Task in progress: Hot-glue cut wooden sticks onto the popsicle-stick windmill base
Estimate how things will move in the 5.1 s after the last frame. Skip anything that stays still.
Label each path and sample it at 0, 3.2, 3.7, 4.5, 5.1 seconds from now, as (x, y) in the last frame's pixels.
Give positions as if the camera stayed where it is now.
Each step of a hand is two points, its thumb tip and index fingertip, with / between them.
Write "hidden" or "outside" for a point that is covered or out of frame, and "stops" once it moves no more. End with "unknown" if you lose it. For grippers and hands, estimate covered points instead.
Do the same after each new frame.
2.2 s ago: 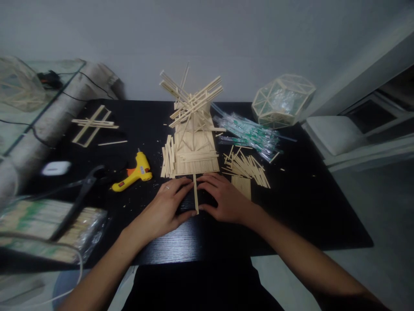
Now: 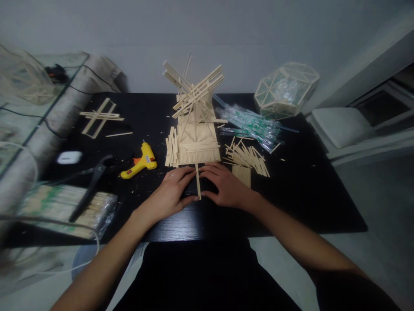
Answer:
pair of wooden sticks: (198, 181) (192, 187) (203, 183) (200, 191) (199, 193)
left hand: (198, 196)/(200, 173) (191, 193)/(192, 200) (203, 197)/(199, 205) stops
right hand: (202, 193)/(196, 180) (210, 168)/(207, 160) (204, 170)/(204, 171) (204, 168)/(201, 174) (199, 178)/(197, 178)

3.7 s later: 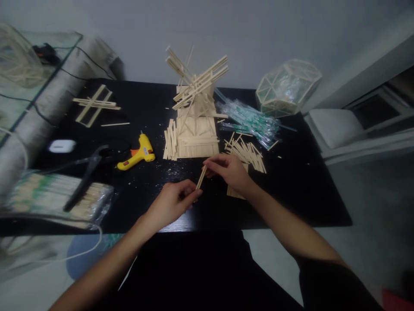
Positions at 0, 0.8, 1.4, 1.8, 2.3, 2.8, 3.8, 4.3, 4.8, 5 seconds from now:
pair of wooden sticks: (202, 177) (199, 184) (197, 186) (199, 188) (200, 188) (198, 190) stops
left hand: (202, 191)/(196, 198) (205, 188)/(199, 198) (203, 190)/(199, 200) (201, 190)/(196, 199) (192, 187)/(191, 190) (193, 187)/(193, 188) (199, 201)/(203, 189) (197, 208)/(199, 174) stops
right hand: (204, 164)/(203, 165) (204, 161)/(200, 168) (198, 171)/(196, 172) (196, 174)/(196, 171) (197, 172)/(197, 172) (196, 174)/(194, 174) (209, 160)/(209, 170) (200, 188)/(199, 179) (199, 188)/(195, 180) (199, 187)/(195, 180)

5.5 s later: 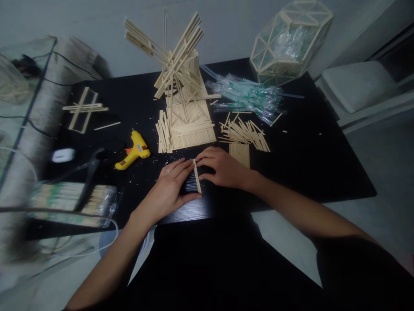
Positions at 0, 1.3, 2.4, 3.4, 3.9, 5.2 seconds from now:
pair of wooden sticks: (197, 177) (197, 177) (197, 178) (196, 177) (198, 162) (193, 157)
left hand: (201, 196)/(198, 165) (200, 196)/(196, 165) (199, 196)/(195, 171) (199, 197)/(193, 173) (190, 181)/(190, 181) (179, 174)/(181, 181)
right hand: (199, 177)/(194, 170) (199, 177)/(194, 167) (200, 176)/(189, 165) (196, 172)/(188, 160) (202, 152)/(204, 145) (202, 146)/(206, 143)

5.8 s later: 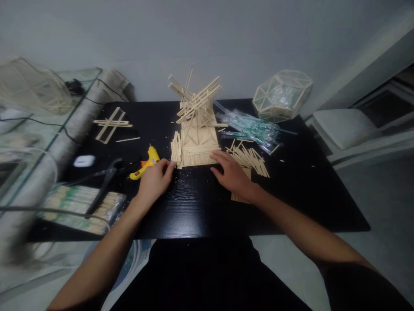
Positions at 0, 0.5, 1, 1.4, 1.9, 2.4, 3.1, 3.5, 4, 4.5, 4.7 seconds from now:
pair of wooden sticks: hidden hidden (198, 153) (192, 189) (204, 189) (208, 190) (204, 188) (201, 182) stops
left hand: (175, 163)/(172, 171) (156, 174)/(155, 178) (159, 182)/(159, 187) (173, 189)/(173, 192) (197, 213)/(197, 203) (209, 215)/(211, 199) (205, 207)/(207, 187) (203, 199)/(204, 181) (203, 198)/(201, 183) stops
right hand: (213, 167)/(207, 157) (207, 157)/(204, 159) (207, 164)/(208, 167) (202, 182)/(202, 188) (207, 182)/(201, 189) (212, 187)/(206, 188) (207, 191)/(200, 178) (204, 189)/(197, 180) (204, 190)/(195, 184) (204, 195)/(196, 184) (204, 196)/(195, 187)

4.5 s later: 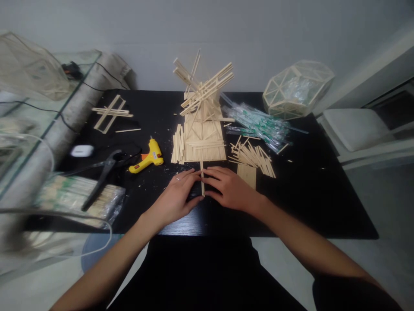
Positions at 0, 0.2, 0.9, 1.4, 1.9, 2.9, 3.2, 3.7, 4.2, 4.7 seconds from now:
yellow hot glue gun: (150, 157) (150, 157) (150, 157) (152, 154) (154, 156) (182, 166) (182, 166) (181, 169) (180, 172) (182, 168)
left hand: (201, 196)/(203, 182) (203, 196)/(202, 179) (188, 185)/(187, 168) (149, 164)/(148, 154) (158, 162)/(156, 158) (186, 171)/(180, 174) (186, 171)/(180, 173) (186, 173)/(181, 175) (185, 178)/(180, 180) (187, 173)/(180, 176)

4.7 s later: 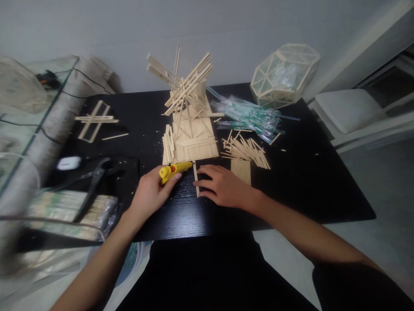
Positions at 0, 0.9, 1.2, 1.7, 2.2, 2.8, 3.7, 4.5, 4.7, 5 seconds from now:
yellow hot glue gun: (173, 170) (173, 172) (174, 169) (144, 160) (142, 161) (140, 165) stops
left hand: (179, 175)/(173, 178) (179, 177)/(173, 179) (180, 174)/(174, 178) (150, 167)/(146, 166) (150, 170)/(144, 155) (196, 197)/(195, 174) (198, 195)/(198, 171) stops
right hand: (199, 193)/(193, 184) (199, 192)/(193, 184) (199, 192)/(193, 184) (198, 192)/(194, 184) (198, 192)/(193, 185) (203, 186)/(194, 176) stops

